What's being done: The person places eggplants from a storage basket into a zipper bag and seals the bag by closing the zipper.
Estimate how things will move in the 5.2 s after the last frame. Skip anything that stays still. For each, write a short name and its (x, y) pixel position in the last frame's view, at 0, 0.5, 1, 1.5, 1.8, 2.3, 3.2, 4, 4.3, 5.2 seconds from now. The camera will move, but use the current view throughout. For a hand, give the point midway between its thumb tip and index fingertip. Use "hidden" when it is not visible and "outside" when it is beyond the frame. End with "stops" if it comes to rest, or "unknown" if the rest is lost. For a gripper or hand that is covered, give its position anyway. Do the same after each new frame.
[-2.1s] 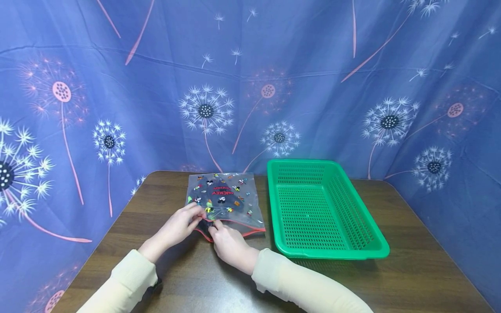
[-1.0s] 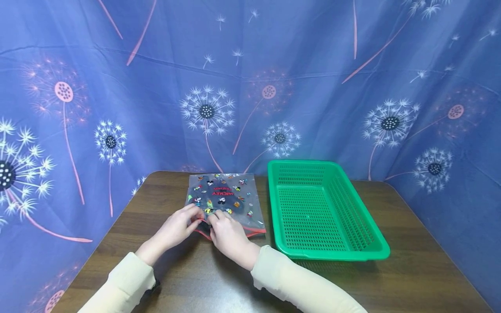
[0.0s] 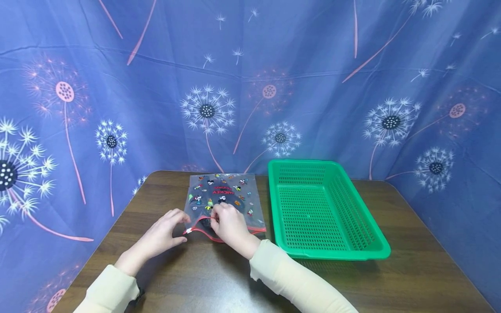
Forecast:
left hand: (190, 233) (187, 229) (187, 221) (189, 216) (190, 214) (190, 214) (189, 216) (188, 213) (189, 213) (181, 212)
right hand: (217, 221) (217, 219) (216, 214) (199, 213) (195, 216) (193, 214) (196, 220) (209, 223) (212, 223) (220, 226)

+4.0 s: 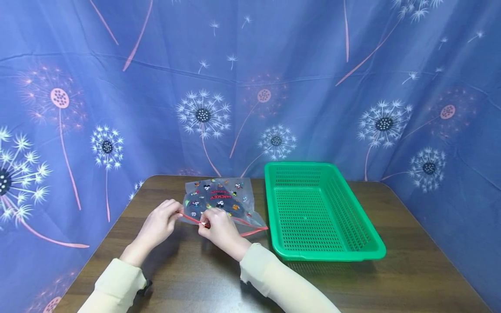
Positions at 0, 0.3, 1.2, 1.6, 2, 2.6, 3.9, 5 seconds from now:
right hand: (205, 226) (209, 226) (217, 229) (218, 230) (222, 229) (227, 221) (229, 216) (244, 224)

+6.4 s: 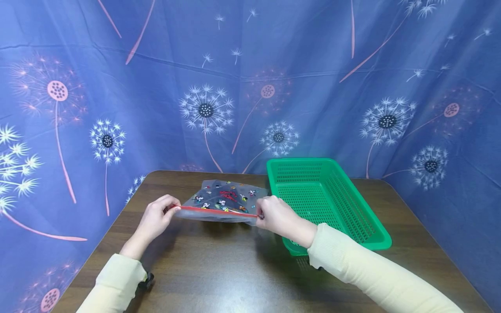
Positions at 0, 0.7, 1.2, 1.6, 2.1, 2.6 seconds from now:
clear Mickey-print zipper bag with eggplants: (227, 202) (232, 202) (234, 210) stops
left hand: (182, 210) (187, 223) (192, 238) (202, 237) (211, 237) (218, 230)
right hand: (265, 221) (265, 221) (269, 223) (276, 225) (283, 233) (282, 226)

